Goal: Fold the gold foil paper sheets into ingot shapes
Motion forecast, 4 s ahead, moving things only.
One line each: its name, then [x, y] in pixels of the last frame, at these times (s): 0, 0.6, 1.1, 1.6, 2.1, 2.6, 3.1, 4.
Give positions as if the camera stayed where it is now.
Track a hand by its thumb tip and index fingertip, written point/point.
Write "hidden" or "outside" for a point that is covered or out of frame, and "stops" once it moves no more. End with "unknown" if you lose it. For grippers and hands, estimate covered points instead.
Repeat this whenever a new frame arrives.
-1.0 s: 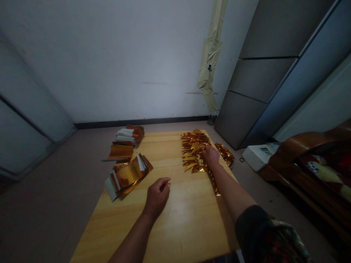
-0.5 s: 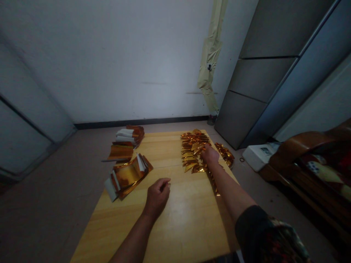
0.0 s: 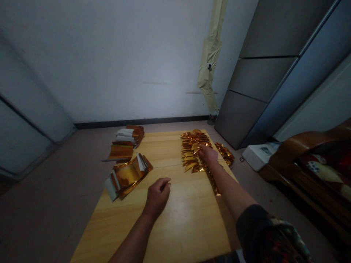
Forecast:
gold foil sheet with white back: [128, 174] [128, 174] [128, 174] [128, 174] [128, 174] [128, 174] [125, 174] [126, 165]
left hand: [169, 185]/[171, 181] [169, 185]/[171, 181] [169, 185]/[171, 182] [169, 185]/[171, 181] [169, 184]/[171, 180] [143, 174]/[141, 170] [139, 177]/[140, 178] [130, 168]/[130, 170]
right hand: [199, 151]/[200, 149] [200, 150]/[200, 150] [200, 151]/[200, 151] [199, 151]/[199, 150] [205, 148]/[203, 145] [177, 188]/[175, 190] stops

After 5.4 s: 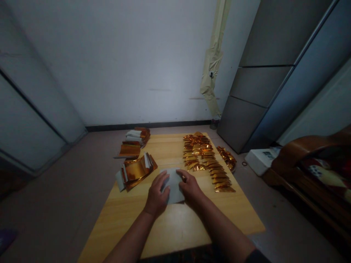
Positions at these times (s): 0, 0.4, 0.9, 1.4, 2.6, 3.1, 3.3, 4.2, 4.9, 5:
gold foil sheet with white back: [173, 186] [173, 195] [172, 192] [171, 192] [173, 182] [169, 180] stops
left hand: [167, 186]/[169, 176] [167, 186]/[168, 181] [164, 184]/[168, 181] [166, 186]/[172, 182] [169, 183]/[170, 178] [164, 184]/[166, 170] [164, 184]/[168, 174] [167, 184]/[168, 178] stops
right hand: [181, 185]/[175, 172] [181, 185]/[178, 170] [178, 177]/[173, 167] [175, 186]/[172, 182] [181, 179]/[179, 175] [175, 172]/[172, 169] [175, 171]/[173, 170] [175, 170]/[175, 170] [174, 183]/[176, 182] [172, 183]/[176, 181]

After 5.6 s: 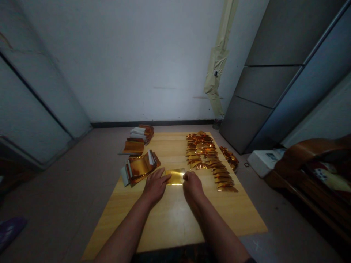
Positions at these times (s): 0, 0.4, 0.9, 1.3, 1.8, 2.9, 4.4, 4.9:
gold foil sheet with white back: [174, 177] [175, 177] [174, 177] [171, 180] [172, 184] [176, 187] [176, 181] [174, 182]
left hand: [164, 182]/[171, 175] [168, 185]/[171, 175] [169, 185]/[171, 177] [167, 179]/[169, 171] [168, 177]/[169, 175] [174, 175]/[173, 177] [171, 171]/[171, 171] [168, 171]/[168, 171]
right hand: [189, 183]/[184, 181] [185, 185]/[180, 182] [182, 181]/[182, 173] [178, 182]/[175, 179] [177, 179]/[179, 168] [179, 173]/[181, 175] [182, 166]/[181, 174] [176, 172]/[179, 179]

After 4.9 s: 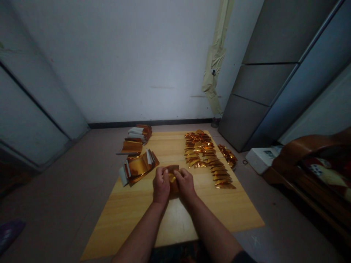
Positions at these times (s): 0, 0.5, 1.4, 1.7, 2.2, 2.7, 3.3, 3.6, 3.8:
gold foil sheet with white back: [173, 181] [173, 179] [170, 180] [174, 183] [175, 183] [173, 181] [171, 181] [171, 192] [171, 189]
left hand: [167, 170]/[167, 170] [165, 169]/[166, 170] [163, 169]/[163, 168] [167, 170]/[167, 171] [168, 171]/[168, 172] [166, 170]/[167, 170] [166, 169]/[167, 169] [174, 175]/[175, 176] [174, 178]/[174, 175]
right hand: [175, 171]/[177, 177] [174, 175]/[178, 182] [175, 184]/[174, 178] [178, 170]/[178, 171] [180, 164]/[183, 173] [177, 175]/[179, 182] [178, 181]/[178, 183] [178, 175]/[178, 165] [176, 174]/[176, 172]

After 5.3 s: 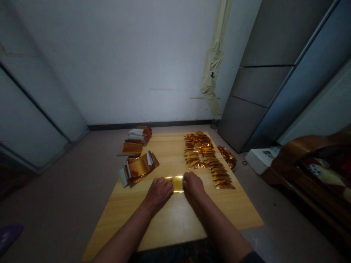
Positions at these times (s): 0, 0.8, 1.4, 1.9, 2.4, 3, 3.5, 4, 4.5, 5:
left hand: [174, 188]/[172, 189] [173, 190]/[173, 188] [169, 179]/[170, 177] [168, 178]/[169, 175] [168, 181]/[171, 180] [168, 181]/[171, 180] [168, 182]/[171, 180] [169, 182]/[170, 183] [171, 183]/[173, 182] [171, 183]/[173, 181]
right hand: [185, 181]/[183, 181] [178, 193]/[179, 191] [181, 178]/[179, 177] [183, 178]/[182, 179] [182, 177]/[182, 179] [182, 177]/[182, 179] [182, 179]/[182, 178] [182, 178]/[181, 180] [178, 177]/[181, 176] [183, 176]/[183, 174]

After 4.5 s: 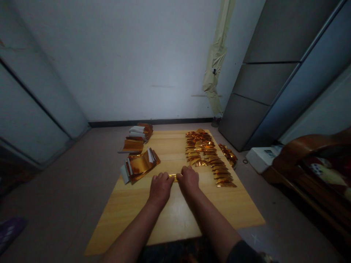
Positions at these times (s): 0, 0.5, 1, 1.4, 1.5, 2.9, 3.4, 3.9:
left hand: [172, 181]/[174, 179] [172, 181]/[174, 179] [172, 180]/[173, 179] [172, 181]/[175, 178] [172, 181]/[175, 179] [164, 179]/[171, 176] stops
right hand: [180, 174]/[182, 174] [184, 174]/[185, 172] [181, 177]/[176, 175] [179, 181]/[178, 177] [184, 179]/[183, 176] [185, 181]/[181, 179] [181, 177]/[177, 175] [184, 177]/[181, 176]

